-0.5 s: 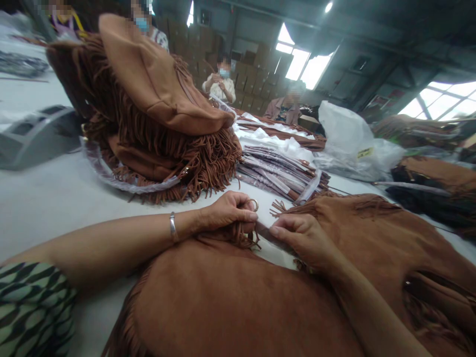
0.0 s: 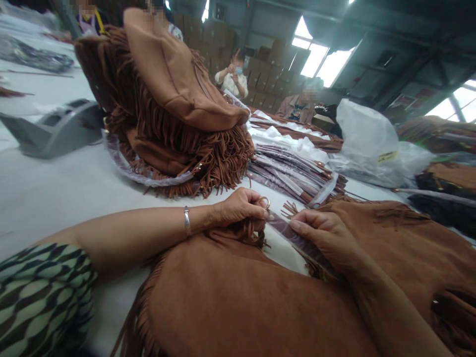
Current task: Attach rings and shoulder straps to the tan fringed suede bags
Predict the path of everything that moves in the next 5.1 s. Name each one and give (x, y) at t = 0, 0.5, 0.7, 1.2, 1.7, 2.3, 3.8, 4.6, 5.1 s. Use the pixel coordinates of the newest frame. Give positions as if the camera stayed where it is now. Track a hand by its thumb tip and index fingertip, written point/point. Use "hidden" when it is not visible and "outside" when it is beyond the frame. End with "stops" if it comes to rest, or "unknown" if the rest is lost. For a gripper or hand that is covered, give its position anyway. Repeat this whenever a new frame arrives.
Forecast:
tan fringed suede bag: (238, 300) (237, 301) (239, 303) (241, 297) (240, 306) (238, 320) (244, 342) (241, 327) (236, 335)
plastic-wrapped brown shoulder strap: (316, 258) (345, 275) (350, 282) (310, 258) (303, 251) (296, 228) (295, 237) (283, 249) (276, 260)
gold metal ring: (264, 203) (260, 201) (260, 201) (267, 210) (274, 219) (278, 234) (266, 229) (265, 234) (267, 242)
left hand: (271, 216)/(262, 210) (269, 215)/(259, 209) (268, 213)/(259, 207) (272, 223)/(266, 217) (279, 232)/(274, 219) (282, 250)/(276, 236) (273, 244)/(261, 229) (265, 242)/(260, 234) (260, 249)/(258, 240)
right hand: (288, 220)/(295, 233) (293, 225)/(300, 238) (312, 240)/(316, 251) (276, 219)/(279, 241) (288, 225)/(290, 232) (288, 230)/(292, 240) (288, 250)/(293, 254) (284, 246)/(289, 261) (277, 258)/(283, 269)

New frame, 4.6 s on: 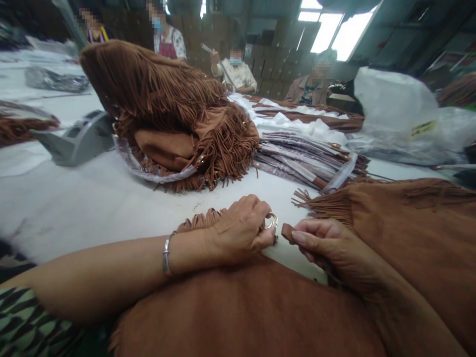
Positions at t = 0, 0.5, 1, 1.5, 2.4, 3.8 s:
tan fringed suede bag: (249, 312) (246, 319) (229, 319) (235, 318) (251, 331) (252, 301)
plastic-wrapped brown shoulder strap: (290, 234) (282, 245) (274, 239) (275, 231) (285, 229) (401, 326)
gold metal ring: (271, 221) (274, 229) (270, 224) (267, 228) (272, 236) hidden
left hand: (271, 229)/(266, 221) (266, 237)/(265, 228) (268, 231)/(263, 224) (265, 234)/(263, 229) (271, 256)/(289, 209) (361, 250)/(372, 236)
right hand: (289, 231)/(297, 247) (282, 243)/(291, 255) (272, 235)/(282, 251) (278, 230)/(282, 240) (277, 225)/(285, 229) outside/(440, 342)

